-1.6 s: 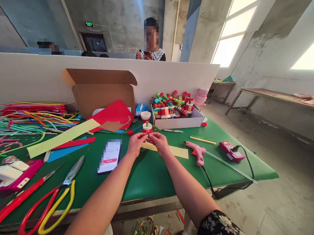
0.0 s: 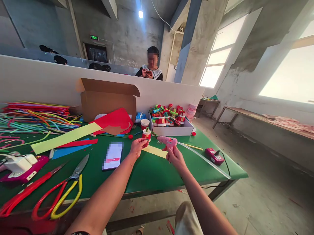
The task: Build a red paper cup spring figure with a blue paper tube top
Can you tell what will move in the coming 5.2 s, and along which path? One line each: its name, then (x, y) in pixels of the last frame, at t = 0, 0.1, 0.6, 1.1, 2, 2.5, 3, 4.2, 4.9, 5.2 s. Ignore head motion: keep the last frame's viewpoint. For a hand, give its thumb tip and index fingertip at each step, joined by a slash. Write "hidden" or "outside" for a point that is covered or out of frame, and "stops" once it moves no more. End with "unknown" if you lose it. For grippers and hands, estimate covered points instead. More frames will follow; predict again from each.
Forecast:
pink hot glue gun: (169, 142) (166, 144) (160, 145) (160, 145) (163, 144) (174, 144) (183, 147) stops
right hand: (167, 146)/(166, 148) (164, 147)/(163, 149) (159, 150)/(158, 144) (159, 150)/(158, 145) (161, 146)/(162, 149) (169, 148)/(171, 149) (183, 143)/(186, 149) (147, 138)/(147, 138) (146, 140)/(148, 141) (145, 141)/(147, 142)

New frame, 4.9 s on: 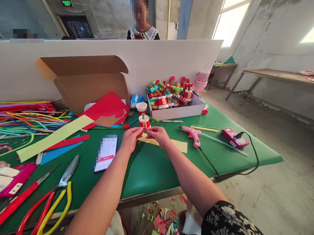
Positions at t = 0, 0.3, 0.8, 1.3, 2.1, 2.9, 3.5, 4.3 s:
scissors with red and yellow handles: (56, 189) (56, 189) (56, 189) (56, 189) (56, 189) (56, 189) (56, 189) (51, 182)
left hand: (145, 128)/(143, 128) (146, 129)/(144, 128) (146, 129)/(147, 130) (146, 130)/(148, 131) (146, 130)/(149, 131) (147, 127)/(147, 129) (132, 130)/(134, 127) (61, 185)/(54, 176)

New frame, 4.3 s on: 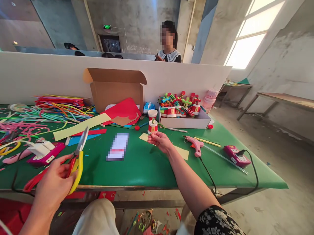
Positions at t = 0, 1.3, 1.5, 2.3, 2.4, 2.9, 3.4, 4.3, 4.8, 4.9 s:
scissors with red and yellow handles: (76, 158) (137, 152) (137, 152) (123, 151) (105, 152) (77, 162) (74, 164) stops
small red and green paper piece: (151, 134) (153, 133) (153, 133) (151, 132) (149, 133) (146, 138) (150, 136) (156, 131) stops
left hand: (82, 163)/(79, 154) (132, 159)/(137, 152) (132, 160)/(137, 153) (123, 156)/(124, 149) (105, 156)/(103, 151) (86, 156)/(83, 157) (168, 153)/(172, 154) (155, 190)/(157, 198) (152, 200)/(168, 209) (158, 181)/(165, 183)
right hand: (151, 135)/(151, 135) (152, 134)/(151, 134) (151, 135)/(151, 134) (152, 134)/(150, 132) (152, 134)/(150, 133) (145, 140)/(146, 139) (176, 123)/(178, 121) (156, 132)/(157, 131) stops

